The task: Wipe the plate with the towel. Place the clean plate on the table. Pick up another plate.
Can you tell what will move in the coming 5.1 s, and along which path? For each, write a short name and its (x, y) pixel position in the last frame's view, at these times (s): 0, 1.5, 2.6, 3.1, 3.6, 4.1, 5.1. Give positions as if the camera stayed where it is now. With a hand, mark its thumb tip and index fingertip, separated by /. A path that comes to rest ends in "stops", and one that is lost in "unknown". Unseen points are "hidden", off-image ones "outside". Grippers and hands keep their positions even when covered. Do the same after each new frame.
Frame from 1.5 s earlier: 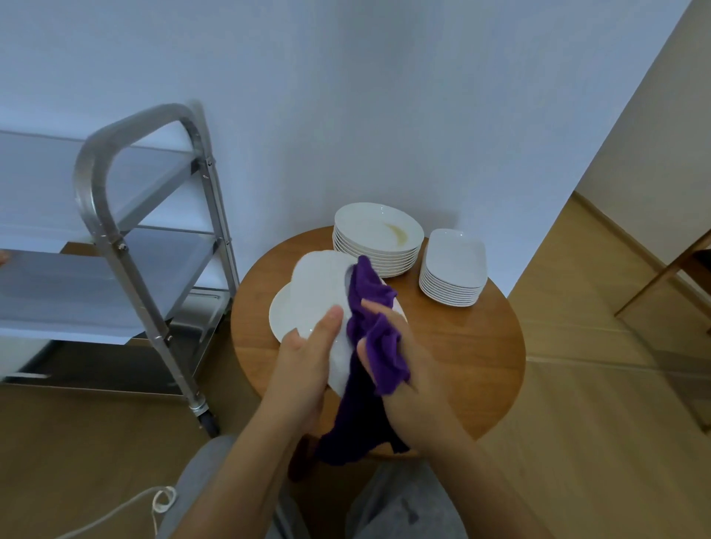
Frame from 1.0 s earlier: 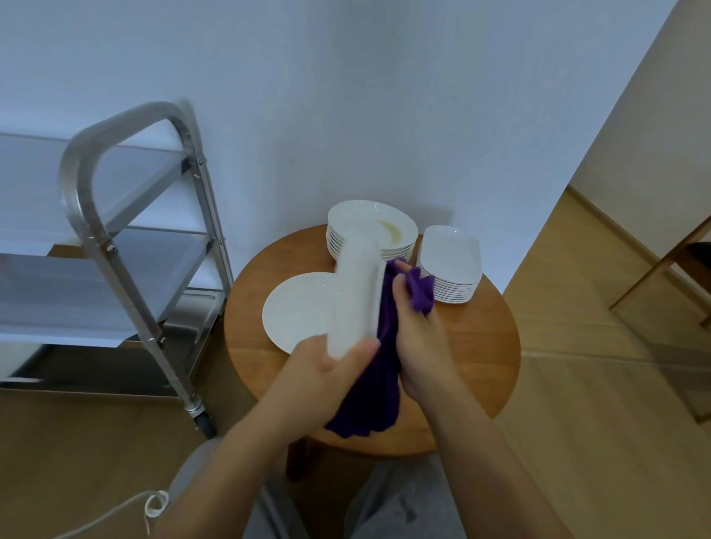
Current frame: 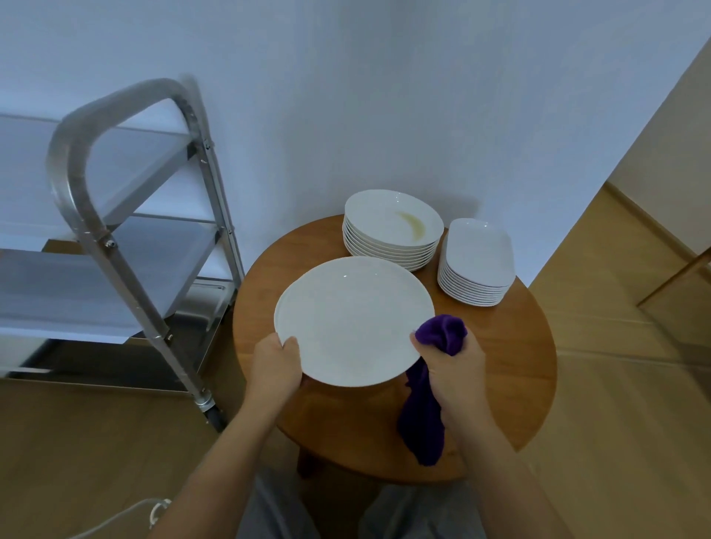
purple towel: (427, 389) (420, 321) (425, 362) (507, 393) (340, 402) (374, 321) (496, 340)
round white plate: (355, 322) (290, 359) stops
round white plate: (393, 218) (397, 204) (407, 245) (373, 366) (413, 415) (419, 462) (395, 427)
left hand: (289, 333)/(302, 346) (377, 223)/(368, 246) (355, 281)/(359, 305) (286, 308)/(322, 307) (322, 314)/(348, 351) (334, 336)/(344, 335) (304, 327)/(314, 321)
right hand: (411, 332)/(430, 321) (439, 265)/(425, 274) (441, 298)/(441, 284) (543, 316)/(506, 309) (328, 495)/(301, 408) (363, 337)/(365, 273) (477, 302)/(500, 271)

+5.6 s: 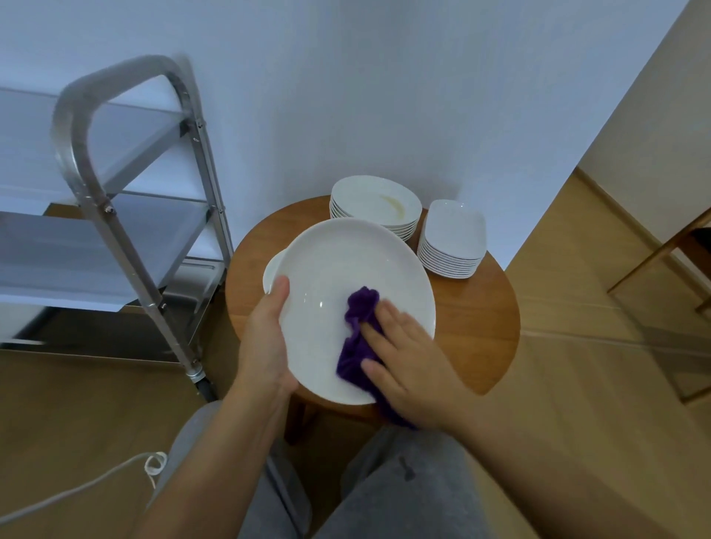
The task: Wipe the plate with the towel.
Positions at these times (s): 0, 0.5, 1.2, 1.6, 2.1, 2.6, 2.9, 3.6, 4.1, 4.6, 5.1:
purple towel: (360, 345) (345, 394) (354, 387) (390, 358) (345, 361) (415, 404) (445, 269) (437, 328) (456, 337) (420, 346) (365, 274)
round white plate: (353, 309) (351, 322) (358, 324) (353, 385) (371, 300) (372, 301) (361, 316) (366, 287) (376, 295) (376, 284) (340, 268)
left hand: (285, 279)/(301, 274) (279, 283)/(307, 283) (299, 282)/(305, 286) (343, 298)/(350, 304) (321, 244)/(329, 256) (337, 314)/(322, 289) (360, 313)/(324, 268) (357, 301)/(314, 233) (313, 232)/(350, 238) (356, 249)/(361, 239) (321, 251)/(337, 260)
right hand: (362, 354)/(355, 305) (351, 431)/(343, 384) (367, 426)/(357, 384) (452, 365)/(374, 334) (341, 395)/(331, 346) (423, 313)/(418, 295) (428, 243)/(423, 240) (406, 292)/(423, 237) (437, 262)/(432, 255) (437, 254)/(425, 260) (319, 314)/(334, 271)

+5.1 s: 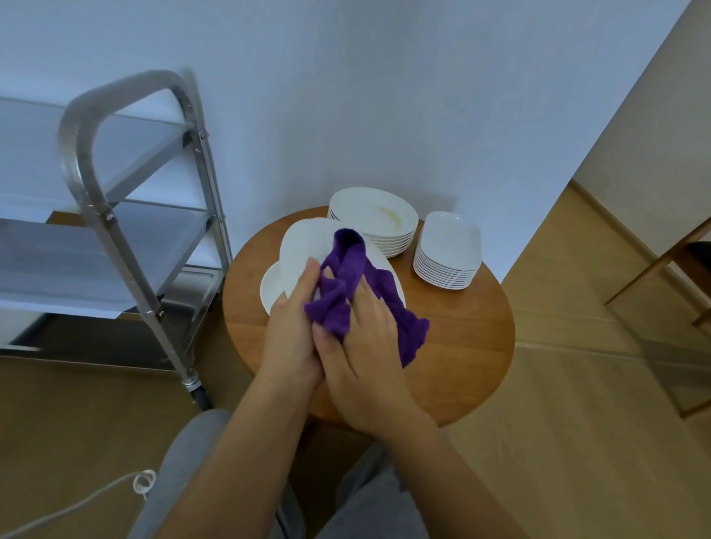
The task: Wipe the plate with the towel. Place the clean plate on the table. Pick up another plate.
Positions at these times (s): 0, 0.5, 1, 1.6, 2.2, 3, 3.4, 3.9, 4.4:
purple towel: (358, 283) (408, 349) (384, 411) (396, 371) (392, 357) (403, 302) (405, 303) (398, 304) (408, 346)
round white plate: (333, 278) (354, 289) (379, 300) (327, 291) (317, 283) (288, 280) stops
round white plate: (373, 212) (373, 212) (373, 212) (373, 212) (373, 212) (375, 199) (378, 200) (376, 194) (379, 262)
left hand: (314, 261)/(331, 270) (321, 265)/(335, 247) (409, 377)/(401, 313) (272, 302)/(277, 304) (267, 294)/(258, 299) (355, 216)/(348, 235) (349, 228)/(350, 232) (340, 221)/(344, 230) (335, 243)/(336, 257)
right hand: (311, 322)/(328, 281) (424, 266)/(407, 266) (409, 317)/(407, 301) (431, 295)/(432, 304) (422, 291)/(427, 299) (427, 257)/(429, 265) (426, 263)/(429, 269) (422, 246)/(422, 258) (420, 301)/(424, 286)

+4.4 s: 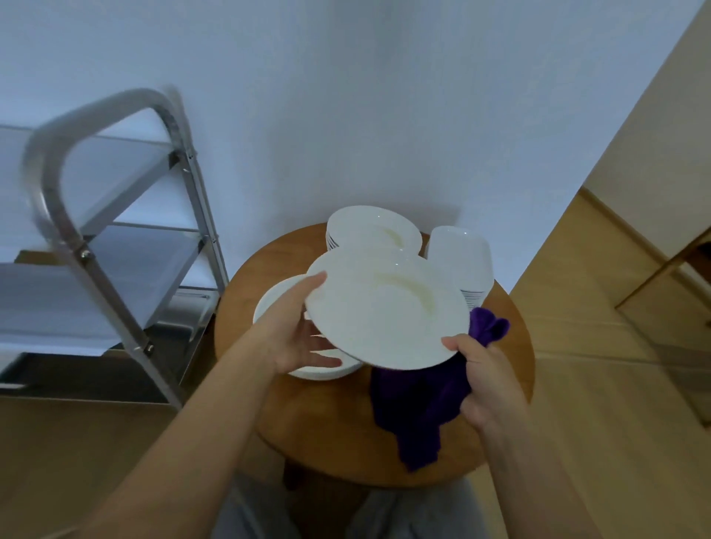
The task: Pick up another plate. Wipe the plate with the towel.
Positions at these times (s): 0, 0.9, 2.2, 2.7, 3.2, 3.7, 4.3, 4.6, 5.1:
purple towel: (422, 395) (342, 342) (312, 422) (347, 450) (366, 344) (343, 425) (422, 498) (453, 332) (437, 398)
round white plate: (387, 308) (388, 402) (352, 430) (380, 458) (348, 467) (370, 419) (354, 387) (346, 423) (343, 450)
left hand: (334, 280)/(336, 294) (297, 331)/(328, 330) (270, 388)/(303, 376) (303, 378)/(333, 377) (273, 371)/(307, 355) (304, 350)/(316, 362) (295, 363)/(289, 344) (355, 379)/(308, 355) (351, 396)/(313, 348)
right hand: (433, 341)/(436, 323) (298, 404)/(294, 337) (275, 489)/(259, 421) (360, 535)/(323, 478) (359, 393)/(356, 331) (350, 499)/(337, 443) (422, 381)/(428, 349) (427, 365)/(423, 310) (387, 395)/(366, 335)

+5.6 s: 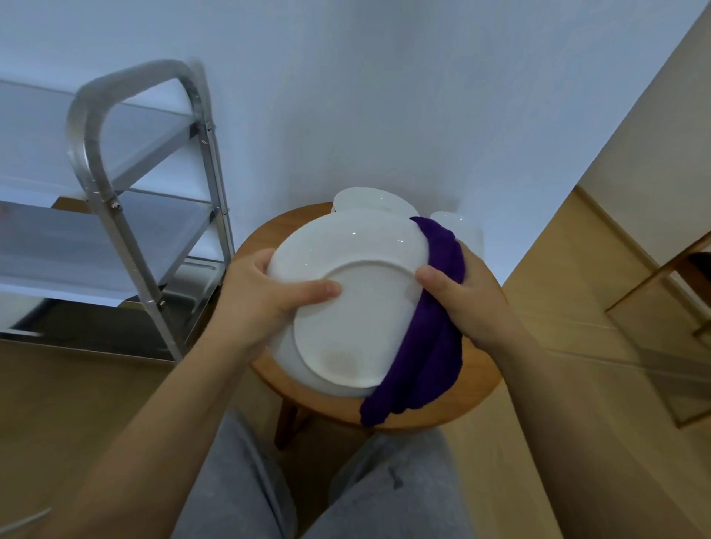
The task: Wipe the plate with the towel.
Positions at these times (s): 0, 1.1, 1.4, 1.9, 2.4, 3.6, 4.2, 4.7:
purple towel: (428, 333) (413, 353) (430, 363) (432, 337) (439, 365) (353, 298) (426, 332) (416, 338)
round white plate: (358, 306) (348, 331) (368, 321) (361, 316) (375, 297) (337, 309) (319, 249) (322, 279)
left hand: (334, 291)/(311, 252) (305, 239)/(310, 270) (308, 310)/(316, 309) (338, 212)/(330, 260) (316, 286)/(327, 284) (304, 276)/(318, 267) (353, 274)/(338, 271) (353, 307)/(363, 287)
right hand: (407, 266)/(413, 235) (371, 286)/(403, 273) (433, 282)/(440, 292) (390, 251)/(432, 269) (447, 279)/(460, 275) (344, 340)/(341, 289) (452, 312)/(457, 294) (440, 320)/(446, 305)

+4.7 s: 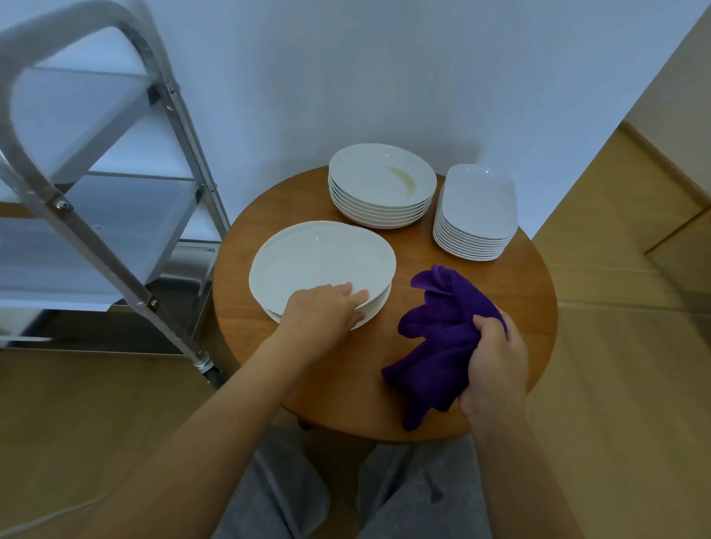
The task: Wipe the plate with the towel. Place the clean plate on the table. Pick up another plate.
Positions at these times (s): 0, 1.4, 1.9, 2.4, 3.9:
purple towel: (442, 339) (420, 326) (419, 320) (442, 296) (383, 488)
round white plate: (382, 176) (398, 150) (392, 149) (440, 138) hidden
left hand: (362, 302)/(372, 275) (360, 202)/(364, 210) (354, 183)/(356, 187) (373, 226)/(383, 245) (268, 374)/(306, 366)
right hand: (472, 315)/(479, 296) (441, 296)/(446, 280) (439, 285)/(447, 269) (489, 236)/(449, 247) (297, 428)/(269, 351)

